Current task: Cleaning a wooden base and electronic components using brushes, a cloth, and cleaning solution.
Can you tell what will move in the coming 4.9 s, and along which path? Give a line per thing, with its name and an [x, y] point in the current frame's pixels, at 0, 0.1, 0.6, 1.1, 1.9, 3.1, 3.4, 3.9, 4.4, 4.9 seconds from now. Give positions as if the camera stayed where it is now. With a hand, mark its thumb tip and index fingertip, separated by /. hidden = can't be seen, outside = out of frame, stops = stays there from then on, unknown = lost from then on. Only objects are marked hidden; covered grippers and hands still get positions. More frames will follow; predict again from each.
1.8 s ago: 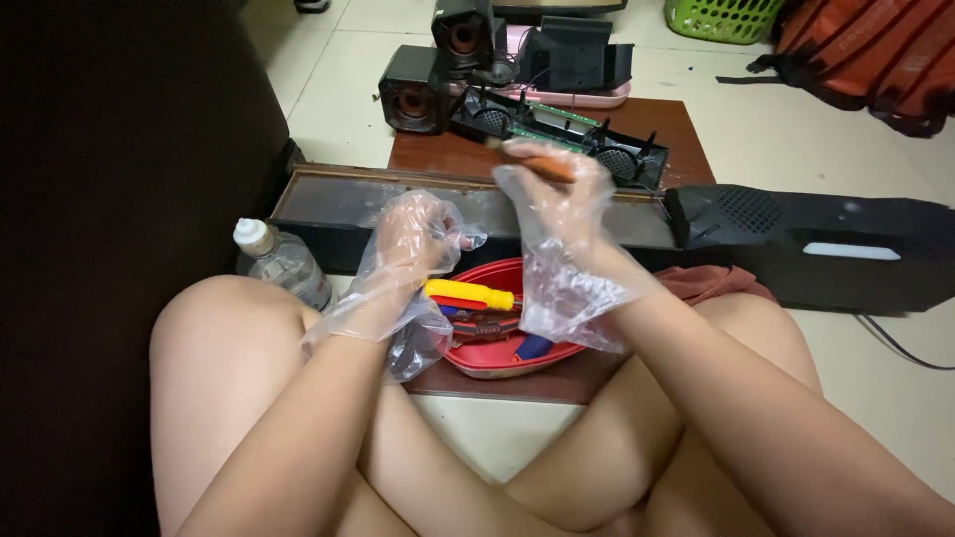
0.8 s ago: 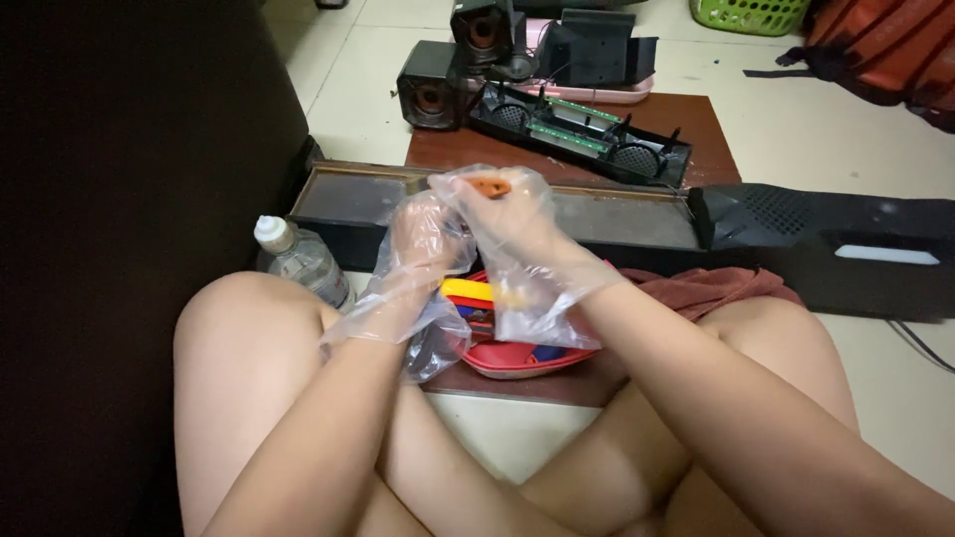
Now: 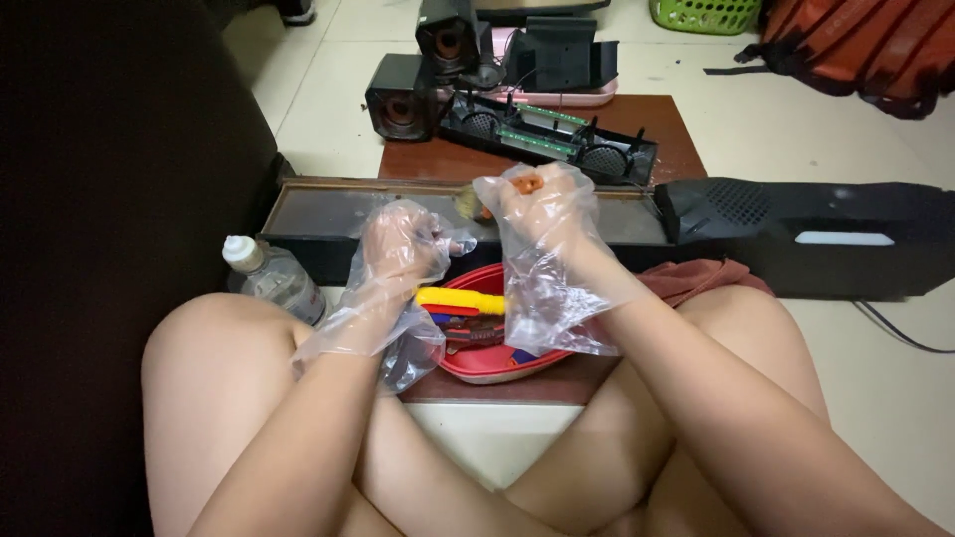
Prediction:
orange-handled paintbrush: [500, 192] [506, 190] [530, 196] [448, 168] [431, 149] [493, 180] [469, 190] [542, 147] [479, 176] [483, 167]
left hand: [447, 237]/[440, 228] [447, 238]/[438, 228] [445, 242]/[440, 229] [445, 231]/[437, 223] [440, 225]/[430, 221] [408, 183]/[404, 209] [403, 199]/[395, 215] [412, 202]/[395, 214] [413, 194]/[395, 211] [465, 210]/[442, 172]
right hand: [498, 180]/[508, 201] [497, 183]/[507, 203] [536, 186]/[541, 191] [437, 160]/[434, 160] [404, 147]/[406, 150] [478, 179]/[487, 192] [469, 188]/[474, 191] [543, 135]/[549, 141] [480, 174]/[481, 183] [483, 160]/[490, 177]

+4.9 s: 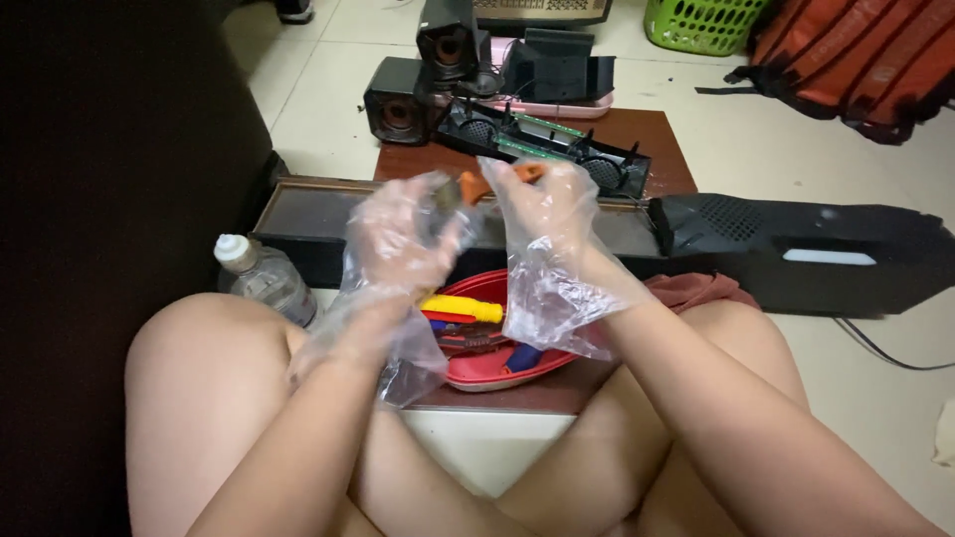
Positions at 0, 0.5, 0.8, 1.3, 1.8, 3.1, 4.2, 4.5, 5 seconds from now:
orange-handled paintbrush: [486, 180] [398, 187] [523, 179] [504, 189] [421, 168] [341, 179] [397, 192] [519, 197] [470, 202]
left hand: [465, 222]/[444, 183] [423, 179]/[416, 193] [549, 159]/[551, 173] [527, 187]/[494, 182] [455, 143]/[443, 150] [349, 188]/[345, 194] [383, 184]/[382, 177] [559, 199]/[526, 192] [483, 191]/[475, 198]
right hand: [487, 173]/[493, 190] [560, 191]/[565, 202] [616, 238]/[618, 241] [610, 236]/[613, 238] [602, 238]/[608, 243] [603, 238]/[608, 241] [598, 241]/[605, 244] stops

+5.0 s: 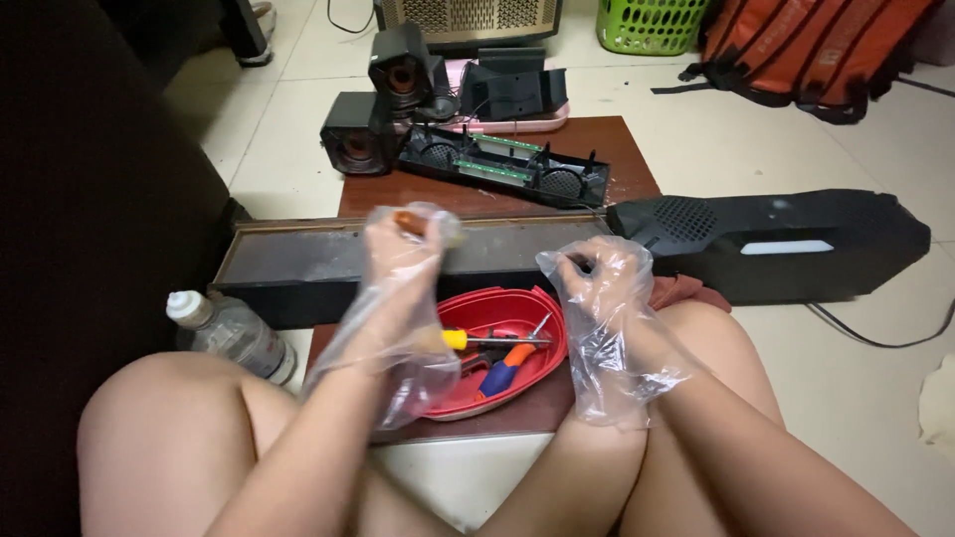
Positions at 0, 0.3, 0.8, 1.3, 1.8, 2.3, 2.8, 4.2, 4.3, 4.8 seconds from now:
orange-handled paintbrush: [427, 228] [336, 229] [327, 221] [315, 224] [323, 228] [322, 217] [330, 224] [304, 206] [327, 217] [328, 215]
left hand: [438, 217]/[432, 224] [361, 223]/[350, 231] [364, 215]/[344, 230] [336, 216]/[330, 236] [349, 220]/[342, 227] [359, 196]/[331, 216] [372, 210]/[349, 211] [343, 198]/[317, 207] [364, 210]/[340, 216] [357, 205]/[338, 215]

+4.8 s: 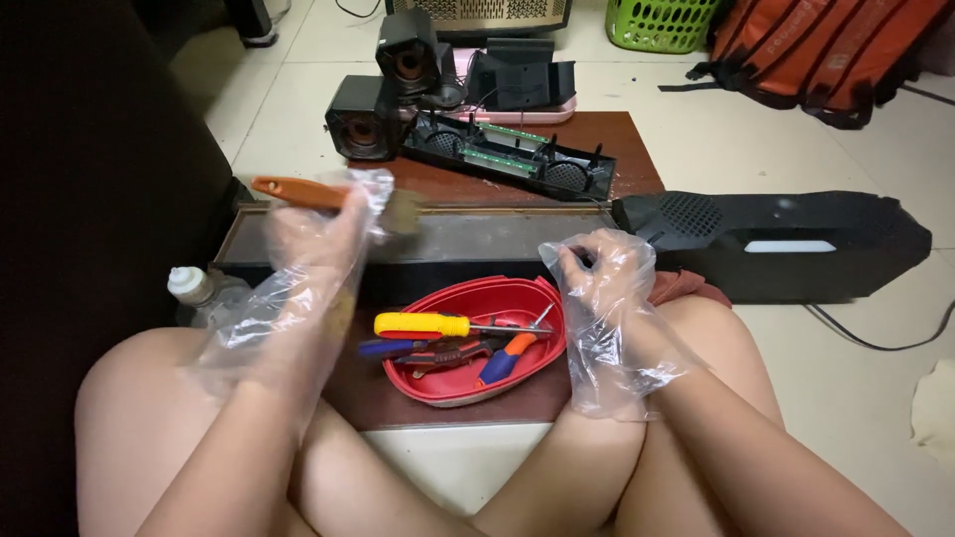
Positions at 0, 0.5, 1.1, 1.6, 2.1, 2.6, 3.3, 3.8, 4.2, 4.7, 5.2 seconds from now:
orange-handled paintbrush: [337, 198] [305, 207] [322, 199] [312, 209] [307, 204] [280, 200] [406, 212] [439, 212] [473, 192] [459, 230] [491, 231]
left hand: [367, 189]/[347, 200] [332, 214]/[327, 229] [342, 174]/[331, 205] [319, 188]/[322, 212] [328, 193]/[310, 215] [301, 190]/[295, 218] [420, 209]/[410, 195] [440, 238]/[432, 216] [445, 297]/[386, 209] [459, 290]/[415, 231] [465, 302]/[417, 231]
right hand: [560, 250]/[568, 254] [559, 252]/[569, 256] [559, 251]/[567, 254] [559, 252]/[568, 257] [556, 250]/[567, 258] [557, 251]/[567, 257] [401, 243]/[420, 185] [402, 208]/[417, 220] [445, 189]/[457, 191] [446, 236]/[445, 224] [482, 231]/[478, 224]

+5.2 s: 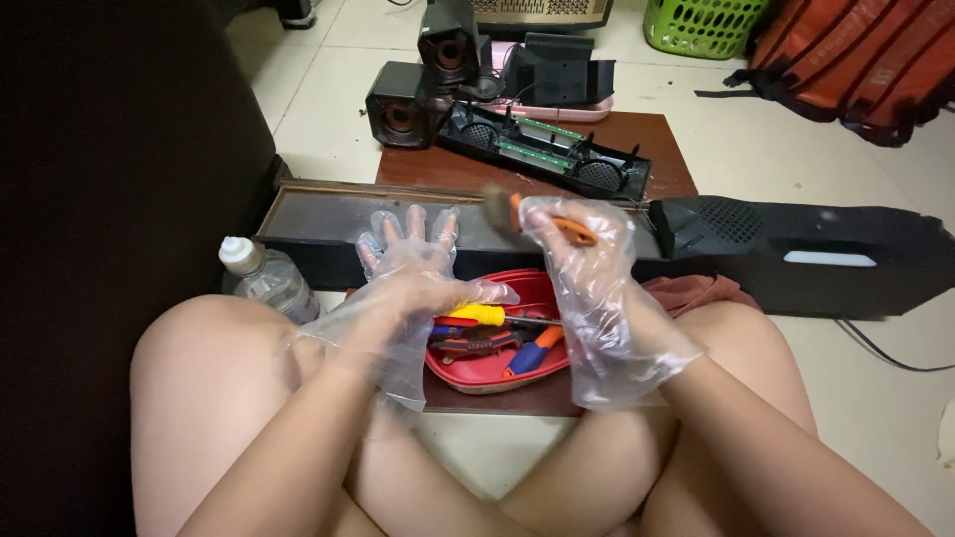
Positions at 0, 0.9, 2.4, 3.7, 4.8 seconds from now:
orange-handled paintbrush: [539, 218] [517, 221] [600, 204] [562, 219] [537, 223]
left hand: [500, 288]/[454, 215] [495, 277]/[444, 161] [462, 271]/[437, 173] [458, 269]/[435, 174] [444, 285]/[441, 232]
right hand: [530, 217]/[526, 210] [510, 240]/[505, 215] [572, 196]/[585, 190] [549, 228]/[560, 224] [522, 225]/[521, 219]

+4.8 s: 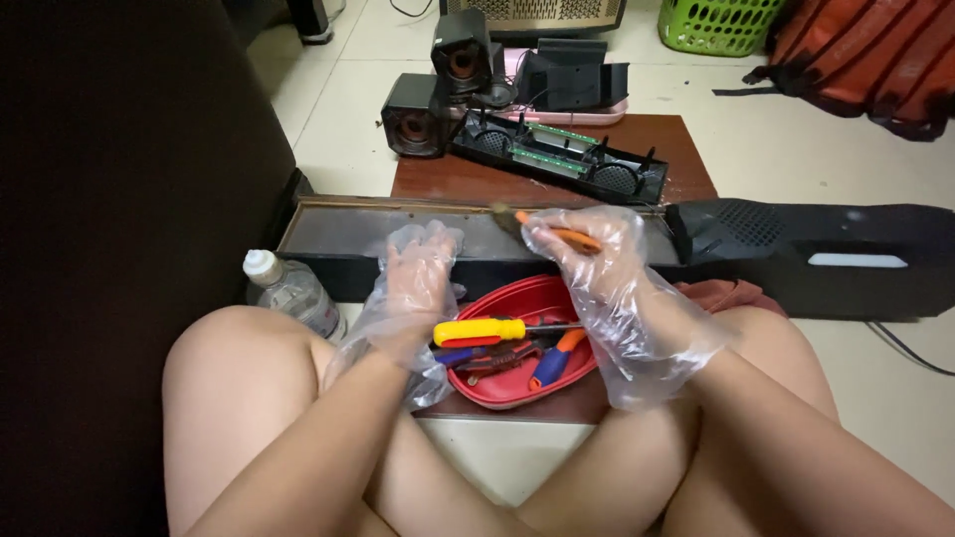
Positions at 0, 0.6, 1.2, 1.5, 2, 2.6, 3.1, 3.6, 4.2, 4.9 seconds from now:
orange-handled paintbrush: [546, 230] [507, 220] [544, 216] [588, 220] [591, 217] [515, 216] [501, 216] [580, 190] [589, 208] [476, 162]
left hand: [456, 292]/[453, 240] [462, 295]/[442, 228] [457, 296]/[444, 232] [454, 295]/[450, 235] [455, 292]/[447, 235] [462, 292]/[449, 234] [453, 291]/[445, 236] [457, 297]/[452, 242] [465, 298]/[451, 234] [455, 283]/[353, 202]
right hand: [531, 232]/[531, 226] [502, 214]/[513, 206] [524, 210]/[536, 209] [572, 216]/[583, 220] [574, 226]/[582, 222] [493, 217]/[497, 211] [495, 223]/[484, 216] [550, 186]/[555, 188] [584, 196]/[598, 198] [468, 150]/[503, 173]

